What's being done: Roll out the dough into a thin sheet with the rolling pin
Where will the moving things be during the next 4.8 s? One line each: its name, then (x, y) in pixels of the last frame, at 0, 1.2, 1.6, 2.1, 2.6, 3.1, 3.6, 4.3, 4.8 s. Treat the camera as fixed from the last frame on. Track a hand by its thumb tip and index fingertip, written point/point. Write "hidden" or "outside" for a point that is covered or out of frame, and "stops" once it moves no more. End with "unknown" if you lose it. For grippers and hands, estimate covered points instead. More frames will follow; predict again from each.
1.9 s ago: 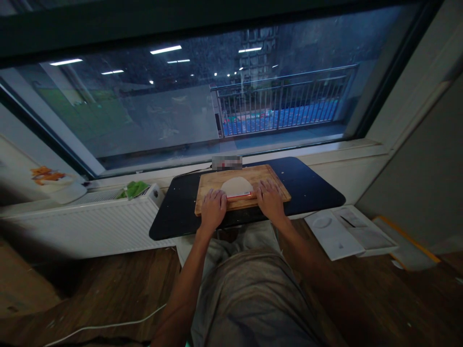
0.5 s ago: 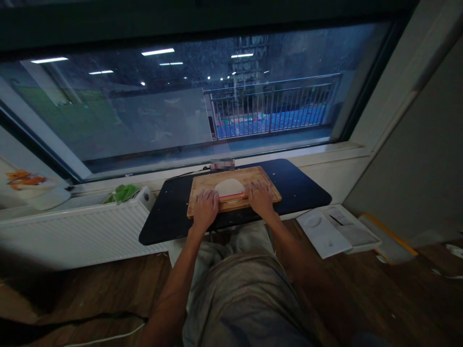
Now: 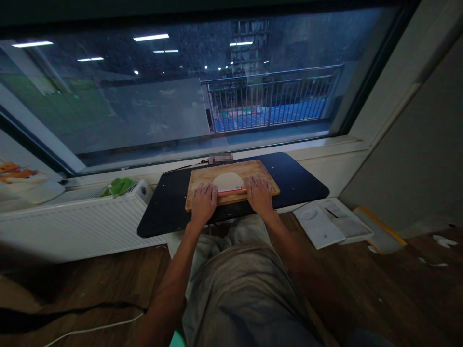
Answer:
wooden rolling pin with red and white label: (231, 192) (232, 193) (229, 189) (231, 191) (230, 189) (229, 188) (232, 170) (232, 172) (233, 173)
left hand: (214, 191)/(216, 187) (216, 193)/(216, 190) (214, 186)/(214, 187) (215, 187)/(216, 186) (216, 191)/(215, 192) (212, 180)/(214, 176) (211, 177)/(210, 177) (222, 181)/(217, 182) (209, 185)/(206, 189)
right hand: (248, 184)/(246, 179) (248, 184)/(245, 181) (243, 176)/(243, 179) (246, 185)/(246, 179) (244, 182)/(243, 178) (245, 186)/(242, 180) (249, 177)/(246, 172) stops

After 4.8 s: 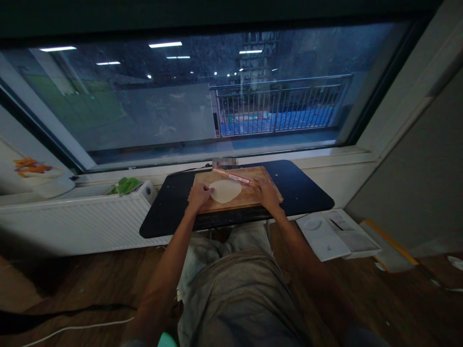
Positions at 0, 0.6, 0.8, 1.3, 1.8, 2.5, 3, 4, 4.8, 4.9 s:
wooden rolling pin with red and white label: (237, 178) (226, 191) (226, 190) (227, 192) (228, 197) stops
left hand: (212, 189)/(208, 193) (207, 182)/(209, 181) (210, 183)/(212, 182) (210, 189)/(213, 187) (210, 193)/(212, 195) (211, 192)/(212, 194) (212, 190)/(213, 189) (213, 194)/(213, 193) stops
right hand: (252, 183)/(250, 178) (241, 187)/(240, 185) (242, 181)/(241, 181) (240, 185)/(238, 182) (243, 189)/(244, 188) (243, 196)/(246, 189) (243, 187)/(244, 187) (242, 184)/(243, 186) (244, 186)/(243, 187) (244, 188)/(243, 188)

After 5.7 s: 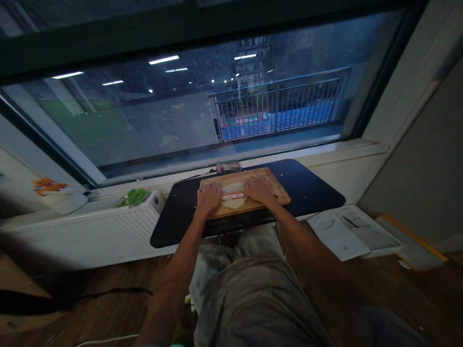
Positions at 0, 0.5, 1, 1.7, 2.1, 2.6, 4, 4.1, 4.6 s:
left hand: (218, 188)/(216, 183) (219, 193)/(220, 191) (220, 192)/(222, 190) (221, 193)/(221, 191) (221, 191)/(222, 192) (222, 191)/(221, 194) (224, 189)/(223, 191) (224, 190)/(224, 192) (226, 191)/(228, 188)
right hand: (245, 184)/(247, 185) (247, 195)/(249, 192) (246, 210)/(248, 197) (248, 196)/(249, 192) (248, 183)/(250, 183) unknown

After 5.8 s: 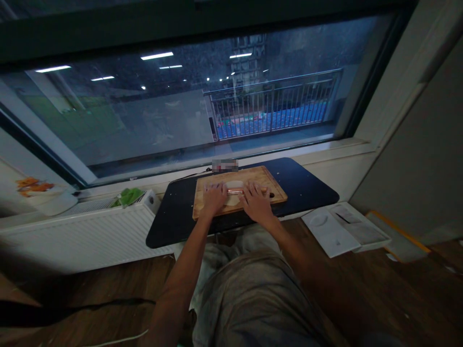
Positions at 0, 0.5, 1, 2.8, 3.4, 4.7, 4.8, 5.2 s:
left hand: (224, 188)/(224, 186) (226, 186)/(224, 186) (227, 189)/(228, 187) (231, 188)/(230, 187) (231, 187)/(230, 190) (240, 211)/(244, 185) (239, 211)/(243, 184) (246, 204)/(236, 182)
right hand: (241, 196)/(241, 186) (242, 179)/(243, 181) (241, 201)/(243, 190) (246, 184)/(247, 182) (246, 194)/(248, 190) stops

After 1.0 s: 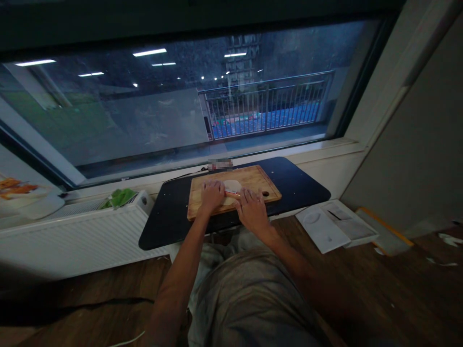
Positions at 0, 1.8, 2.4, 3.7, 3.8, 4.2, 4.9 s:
left hand: (222, 188)/(223, 186) (227, 187)/(226, 186) (227, 186)/(226, 189) (235, 210)/(239, 184) (235, 210)/(238, 183) (241, 202)/(232, 181) (247, 195)/(232, 173)
right hand: (236, 200)/(239, 189) (241, 182)/(243, 181) (241, 193)/(244, 188) (242, 191)/(241, 185) stops

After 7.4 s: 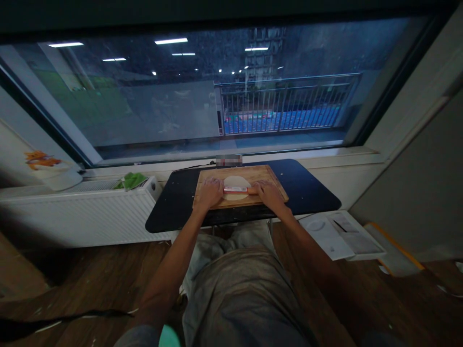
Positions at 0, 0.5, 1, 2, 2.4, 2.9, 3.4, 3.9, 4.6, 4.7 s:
right hand: (256, 184)/(252, 186) (258, 188)/(254, 186) (250, 179)/(249, 178) (256, 195)/(255, 188) (253, 181)/(252, 182) (252, 182)/(252, 181) (252, 181)/(253, 182) (252, 181)/(251, 182) (249, 176)/(249, 176) unknown

